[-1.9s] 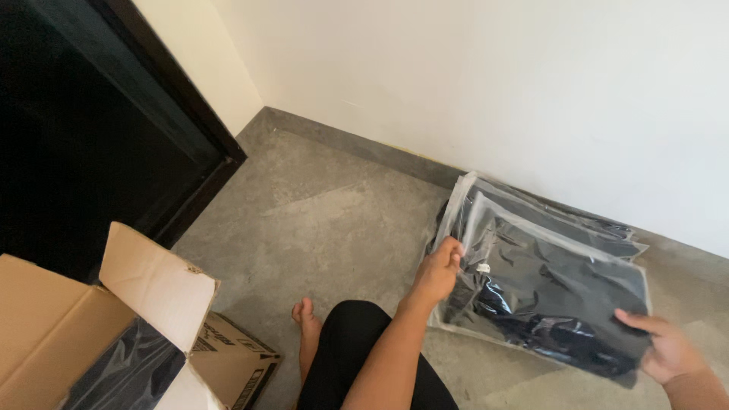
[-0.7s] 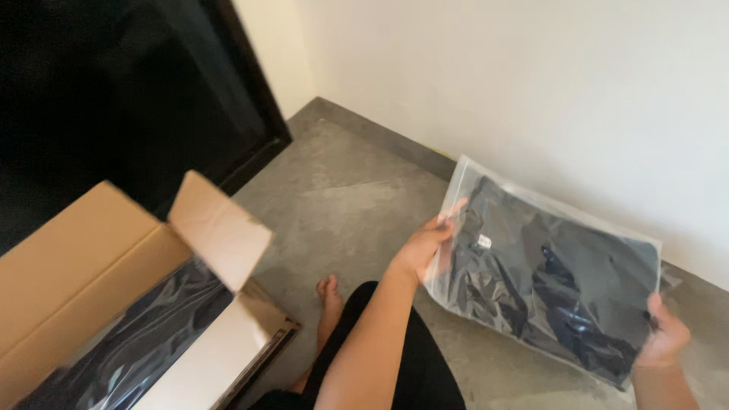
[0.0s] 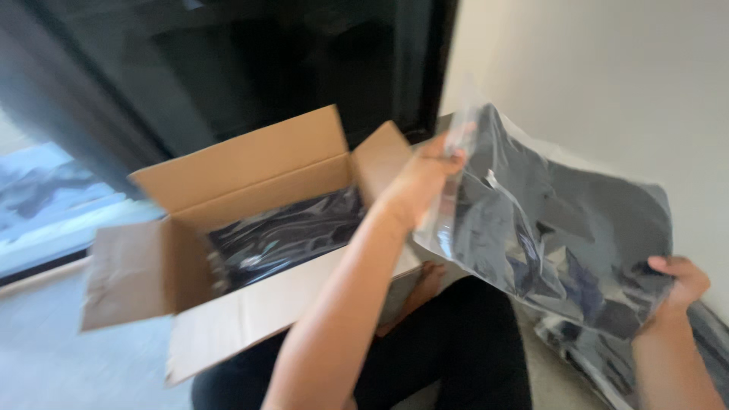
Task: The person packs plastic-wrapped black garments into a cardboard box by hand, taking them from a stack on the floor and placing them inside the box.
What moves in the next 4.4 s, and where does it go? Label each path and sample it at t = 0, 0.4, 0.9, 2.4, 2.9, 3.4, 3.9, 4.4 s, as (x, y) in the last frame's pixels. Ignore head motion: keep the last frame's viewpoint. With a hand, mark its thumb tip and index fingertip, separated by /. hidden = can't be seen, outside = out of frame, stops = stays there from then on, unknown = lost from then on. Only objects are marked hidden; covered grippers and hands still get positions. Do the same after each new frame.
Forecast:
black garment in clear plastic bag: (552, 222) (378, 200) (289, 217) (303, 242) (301, 241) (299, 251) (300, 250) (298, 242)
left hand: (463, 156)/(471, 127) (251, 208)/(259, 158) (180, 267)/(176, 220) (256, 282)/(238, 221) (230, 244)/(237, 226) (256, 296)/(269, 246) (268, 302)/(285, 241) (279, 279)/(283, 240)
right hand: (660, 261)/(640, 230) (459, 193)/(445, 167) (344, 191)/(328, 146) (330, 199)/(322, 192) (325, 218)/(311, 200) (350, 258)/(307, 234) (353, 269)/(298, 237) (324, 256)/(304, 240)

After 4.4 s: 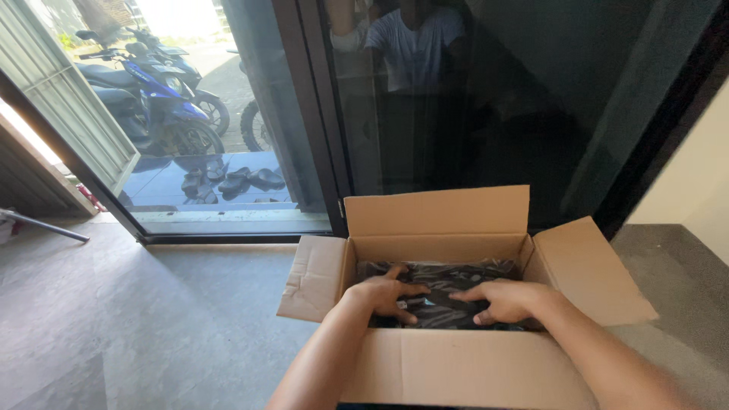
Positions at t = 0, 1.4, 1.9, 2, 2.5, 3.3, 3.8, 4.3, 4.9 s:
black garment in clear plastic bag: (440, 296) (566, 299) stops
black garment in clear plastic bag: hidden outside outside outside outside outside outside outside (695, 325)
left hand: (417, 324)/(428, 289) outside outside outside outside outside outside outside (542, 234)/(538, 233)
right hand: (472, 320)/(452, 297) outside outside outside outside outside outside outside outside

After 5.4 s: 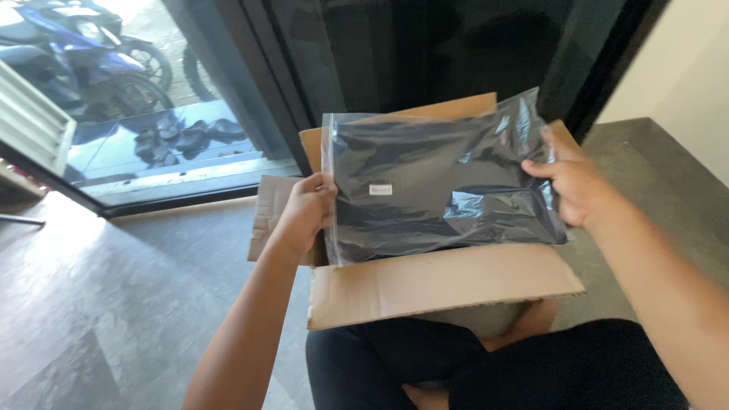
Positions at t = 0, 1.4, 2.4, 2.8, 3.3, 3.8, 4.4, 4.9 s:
black garment in clear plastic bag: (439, 182) (414, 218) (412, 223) (416, 221) (432, 216) (260, 277) stops
black garment in clear plastic bag: outside outside outside outside outside outside outside (588, 285)
left hand: (336, 189)/(336, 191) (355, 262)/(375, 212) (377, 270)/(397, 226) (374, 261)/(393, 224) (408, 234)/(402, 228) (632, 247)/(663, 218) (522, 293)/(489, 248) (491, 285)/(488, 255)
right hand: (525, 167)/(540, 130) (475, 267)/(439, 215) (465, 266)/(430, 221) (467, 251)/(439, 216) (464, 226)/(453, 209) (655, 211)/(645, 189) outside (682, 330)/(698, 330)

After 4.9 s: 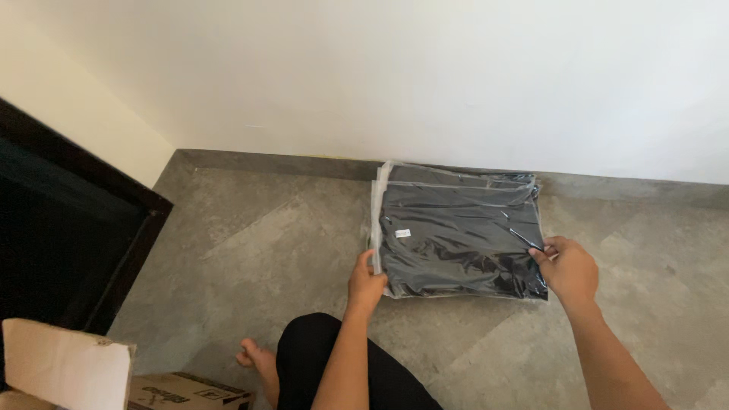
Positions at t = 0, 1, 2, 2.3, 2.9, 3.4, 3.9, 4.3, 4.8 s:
black garment in clear plastic bag: (460, 243) (462, 270) (506, 226) (673, 188) (278, 224) (229, 259) (228, 263) (256, 259) (283, 257)
left hand: (381, 278)/(374, 250) (381, 243)/(399, 259) (401, 187)/(421, 194) (508, 114)/(523, 123) (216, 198)/(241, 190) (176, 282)/(177, 261) (201, 285)/(193, 242) (252, 317)/(251, 250) (261, 287)/(264, 264)
right hand: (533, 251)/(544, 245) (524, 250)/(516, 248) (594, 236)/(593, 199) outside (435, 175)/(427, 130) (339, 195)/(333, 157) (333, 221)/(317, 173) (358, 265)/(321, 231) (377, 271)/(327, 229)

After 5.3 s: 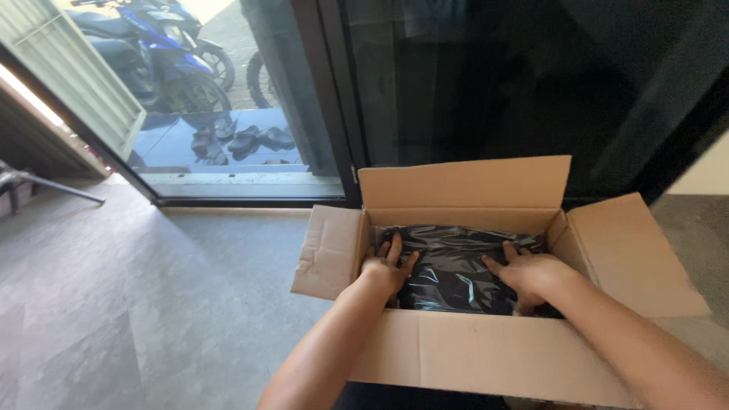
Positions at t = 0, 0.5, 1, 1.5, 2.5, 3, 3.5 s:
black garment in clear plastic bag: (458, 270) (461, 266) (457, 270) (467, 266) (413, 259) stops
left hand: (403, 271)/(416, 259) (397, 291)/(419, 258) (390, 305)/(411, 251) (439, 288)/(427, 276) outside outside outside
right hand: (519, 320)/(485, 259) (476, 324)/(440, 288) (504, 292)/(501, 254) (537, 284)/(528, 262) outside outside outside

